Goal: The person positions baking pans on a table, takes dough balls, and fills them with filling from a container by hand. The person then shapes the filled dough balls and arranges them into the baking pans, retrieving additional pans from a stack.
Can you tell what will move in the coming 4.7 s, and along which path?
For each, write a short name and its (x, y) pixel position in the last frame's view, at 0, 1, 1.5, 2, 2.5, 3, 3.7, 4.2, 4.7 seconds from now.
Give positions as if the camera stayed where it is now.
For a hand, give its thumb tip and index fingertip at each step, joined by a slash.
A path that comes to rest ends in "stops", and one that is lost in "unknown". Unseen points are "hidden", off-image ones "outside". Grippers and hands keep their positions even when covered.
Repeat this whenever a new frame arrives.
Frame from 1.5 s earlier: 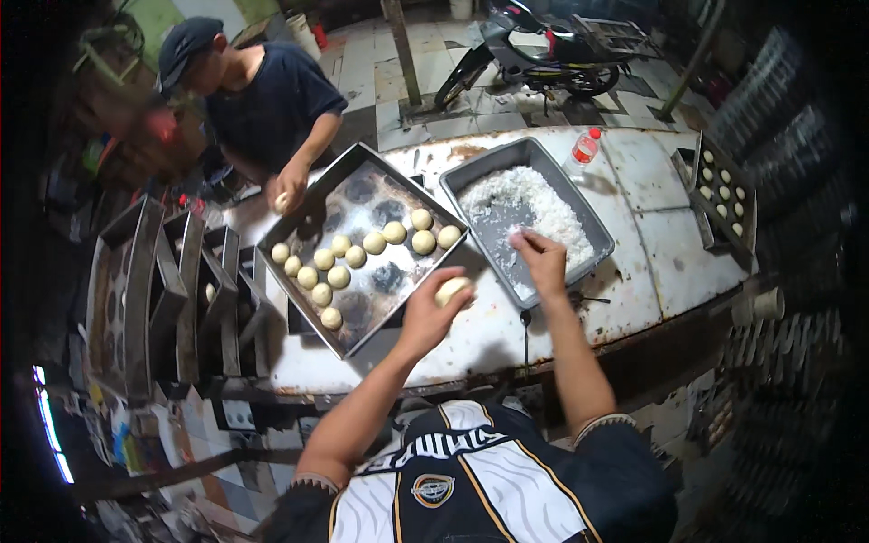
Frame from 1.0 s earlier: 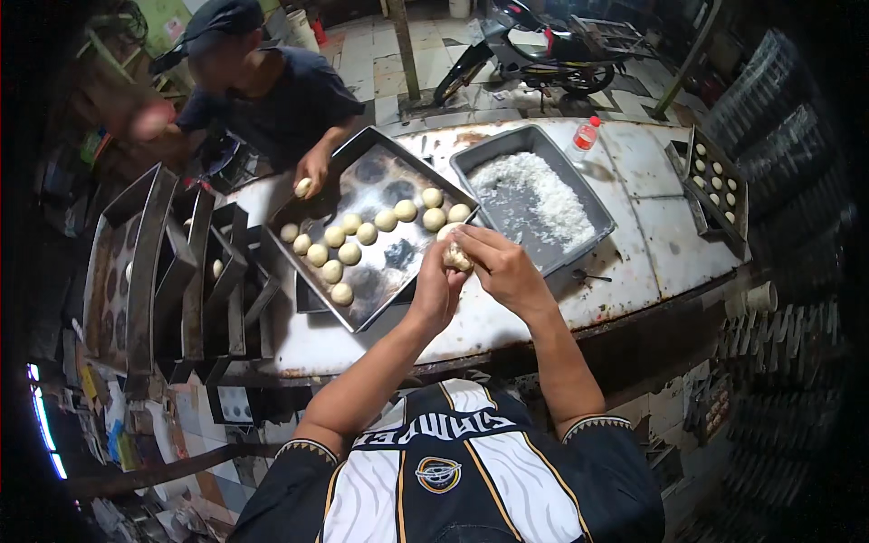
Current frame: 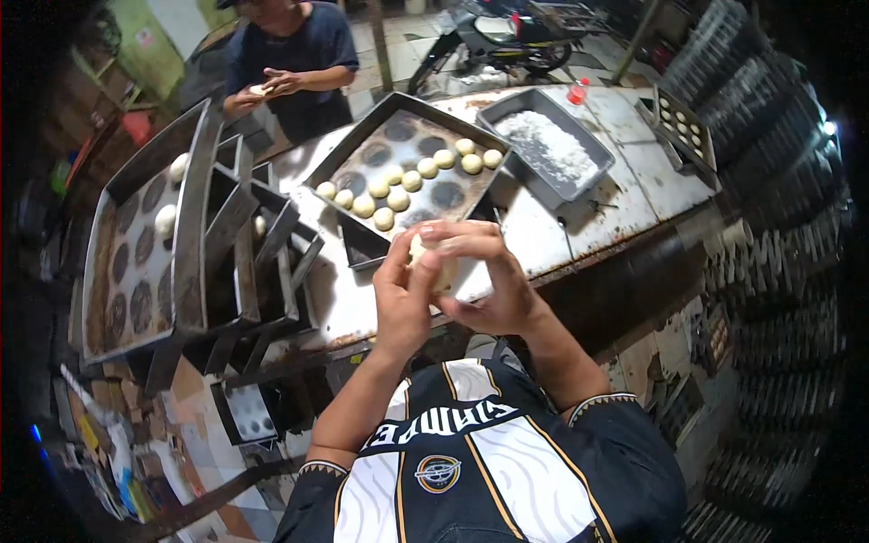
dough ball: (424, 252) hidden hidden (334, 163) (163, 301) stops
dough ball: (471, 163) (469, 166) (464, 192) (373, 349) (340, 366) (418, 298) (483, 225) (471, 236) (469, 249)
left hand: (434, 254)/(432, 226) (471, 168)/(455, 178) (459, 207)/(449, 197) (396, 352)/(381, 333) (356, 359)/(361, 355) (438, 303)/(438, 297) (489, 237)/(482, 232) (473, 247)/(464, 243) (463, 255)/(454, 250)
right hand: (444, 289)/(453, 247) (510, 271)/(509, 267) (524, 269)/(523, 263) (321, 179)/(312, 167) (142, 287)/(176, 261) (409, 260)/(406, 252) (534, 199)/(516, 165) (532, 197)/(518, 185) (517, 187)/(511, 182)

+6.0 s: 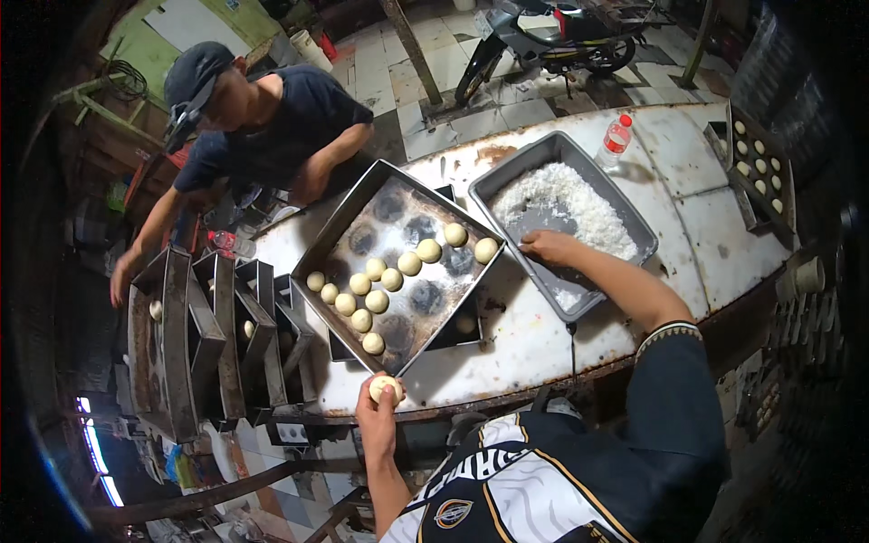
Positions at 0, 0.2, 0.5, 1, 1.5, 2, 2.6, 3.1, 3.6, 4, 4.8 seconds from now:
dough ball: (386, 390) (397, 363) (472, 305) (343, 362) (295, 430) (312, 425) (499, 373) (465, 360) (426, 343) (390, 328) (159, 354)
dough ball: (409, 263) (409, 263) (409, 263) (409, 263) (409, 263) (409, 263) (409, 263) (401, 304) (394, 349) (330, 430) (313, 440)
left hand: (387, 383)/(387, 375) (406, 360)/(400, 350) (480, 308)/(476, 298) (351, 382)/(345, 347) (281, 445)/(293, 424) (294, 420)/(306, 397) (429, 376)/(444, 364) (414, 273)/(413, 250) (393, 356)/(386, 334) (327, 430)/(338, 417) (323, 446)/(322, 431)
right hand: (530, 252)/(518, 250) (529, 241)/(522, 237) (496, 253)/(496, 238) (358, 386)/(328, 377) (289, 440)/(283, 420) (310, 449)/(287, 439) (491, 377)/(495, 365) (515, 364)/(518, 356) (534, 367)/(535, 357) (374, 339)/(375, 329) (139, 344)/(121, 351)

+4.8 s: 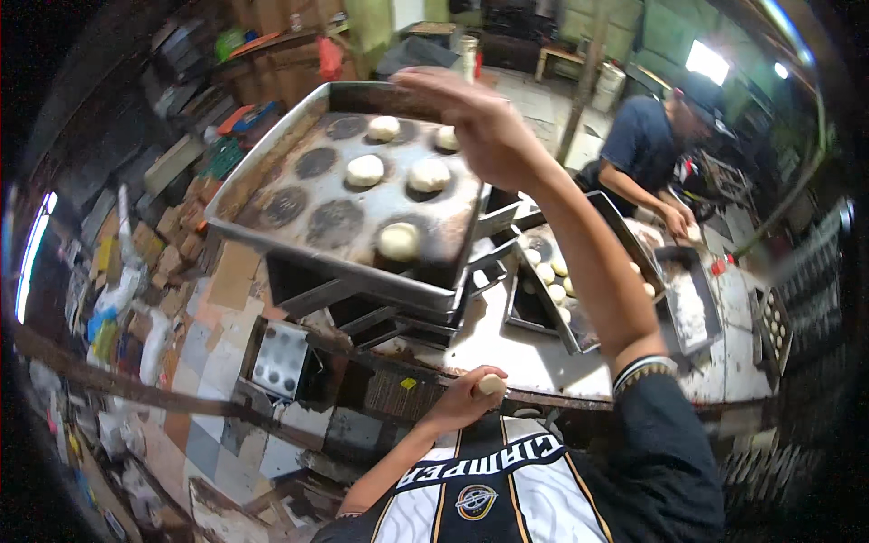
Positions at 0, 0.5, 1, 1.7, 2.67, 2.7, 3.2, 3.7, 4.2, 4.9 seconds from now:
dough ball: (490, 386) (548, 350) (609, 344) (584, 363) (577, 365) (577, 366) (585, 357) (629, 339) (679, 319) (646, 316)
left hand: (502, 395)/(502, 379) (560, 353)/(560, 343) (619, 346)/(615, 338) (597, 360)/(592, 351) (592, 356)/(584, 349) (592, 356)/(584, 349) (599, 351)/(592, 341) (646, 337)/(639, 329) (683, 306)/(684, 312) (659, 330)/(652, 306)
right hand: (464, 128)/(416, 103) (689, 322)/(687, 322) (662, 349)/(665, 344) (653, 353)/(652, 329) (653, 322)/(652, 320) (654, 321)/(653, 319) (662, 328)/(657, 326) (676, 304)/(674, 303) (700, 298)/(704, 290) (659, 333)/(658, 305)

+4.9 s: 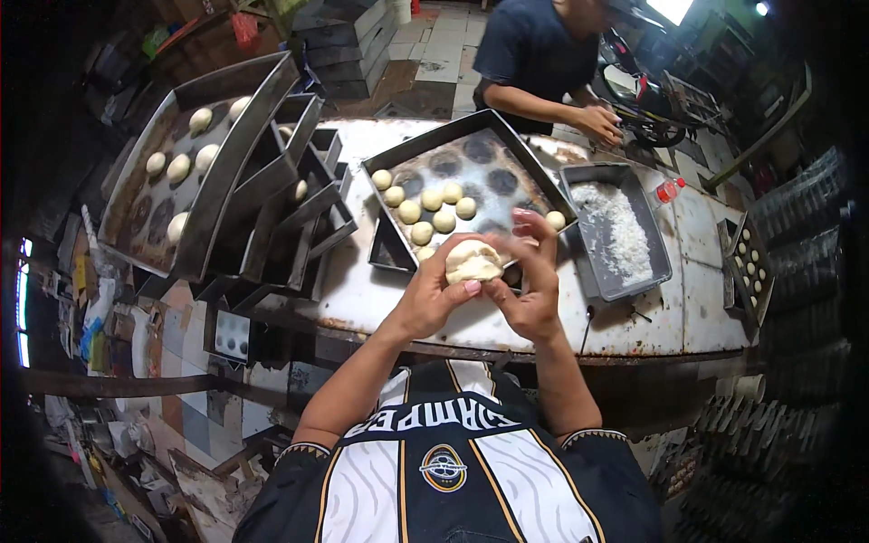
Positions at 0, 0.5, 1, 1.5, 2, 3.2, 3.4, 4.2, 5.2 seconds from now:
dough ball: (472, 262) (403, 294) (457, 295) (531, 322) hidden (465, 323) (471, 325) (165, 185) (148, 222)
dough ball: (554, 221) (554, 221) (554, 221) (554, 221) (551, 219) (322, 349) (330, 344) (325, 335) (325, 319)
left hand: (479, 283)/(486, 247) (401, 302)/(398, 263) (466, 289)/(474, 284) (530, 235)/(529, 233) (548, 215)/(541, 212) (316, 342)/(323, 335) (324, 336)/(334, 329) (337, 344)/(333, 323) (338, 327)/(341, 314)
right hand: (481, 288)/(486, 247) (408, 326)/(408, 283) (469, 307)/(484, 274) (530, 328)/(537, 319) (529, 334)/(528, 328) (484, 324)/(505, 312) (467, 331)/(487, 311) (184, 188)/(167, 169) (334, 246)/(336, 233)

